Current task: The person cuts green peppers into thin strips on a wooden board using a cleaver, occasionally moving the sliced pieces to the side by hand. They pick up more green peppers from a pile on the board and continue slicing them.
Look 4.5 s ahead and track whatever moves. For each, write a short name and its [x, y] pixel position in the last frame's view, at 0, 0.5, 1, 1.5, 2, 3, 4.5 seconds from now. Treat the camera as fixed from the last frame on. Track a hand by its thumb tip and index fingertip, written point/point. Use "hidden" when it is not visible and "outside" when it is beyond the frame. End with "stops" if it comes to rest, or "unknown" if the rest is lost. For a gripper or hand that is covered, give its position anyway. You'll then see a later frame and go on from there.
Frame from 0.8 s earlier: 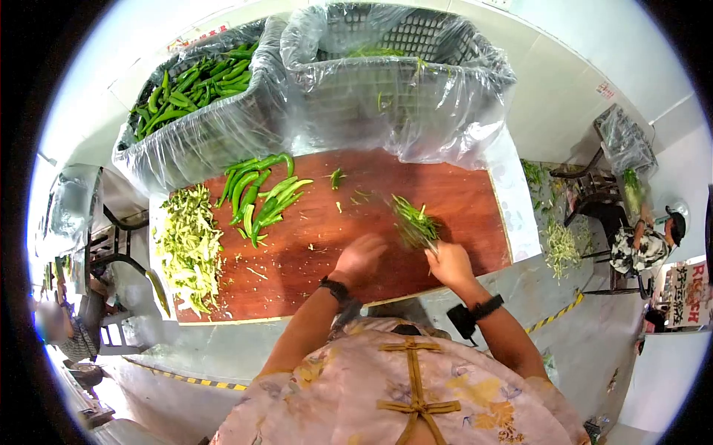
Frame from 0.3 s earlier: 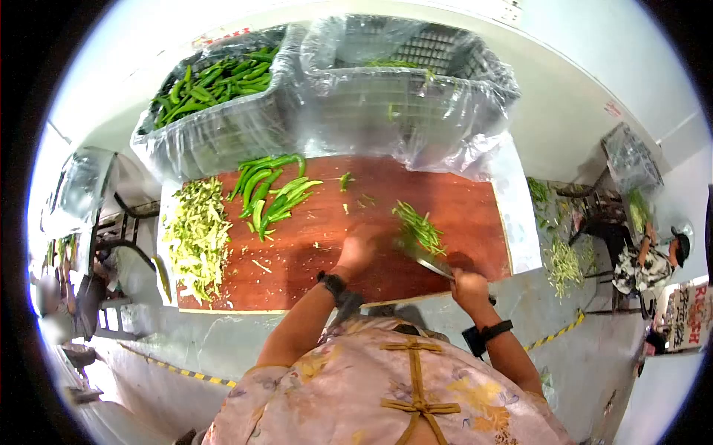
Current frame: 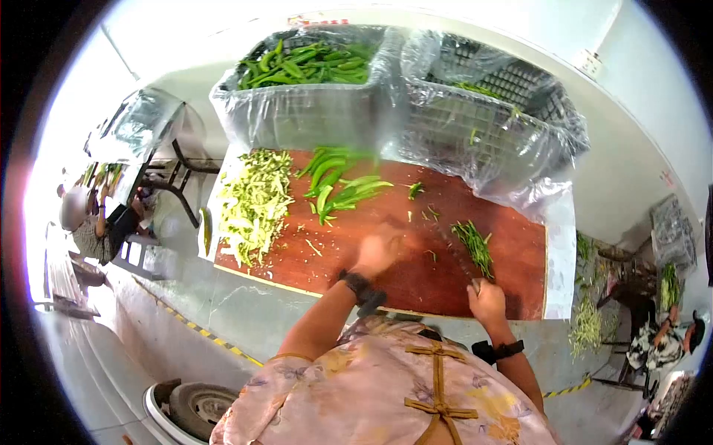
steel cleaver: [458, 257] [470, 255] [468, 262] [471, 263] [454, 269] [442, 250] [442, 247]
green pepper piece: [325, 215] [328, 203] [329, 194] [433, 255] [427, 260] stops
left hand: [396, 239]/[401, 232] [331, 210]/[325, 196] [322, 206]/[318, 197] [420, 249]/[427, 243] [437, 276]/[446, 268] stops
right hand: [470, 284]/[478, 284] [474, 286]/[482, 289] [471, 294]/[478, 298] [472, 296]/[478, 299] [465, 300]/[472, 300] [459, 281]/[462, 282] [459, 275]/[463, 278]

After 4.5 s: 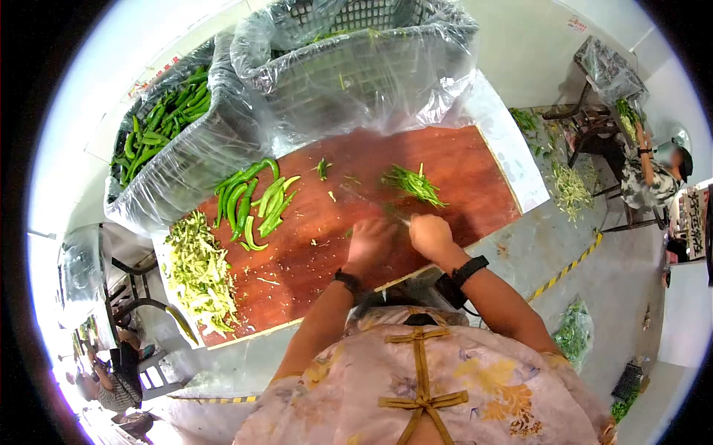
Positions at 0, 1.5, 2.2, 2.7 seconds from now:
steel cleaver: [379, 207] [401, 232] [379, 196] [398, 232]
right hand: [411, 224]/[417, 224] [435, 255]/[443, 255] [408, 223]/[416, 225] [430, 257]/[439, 257]

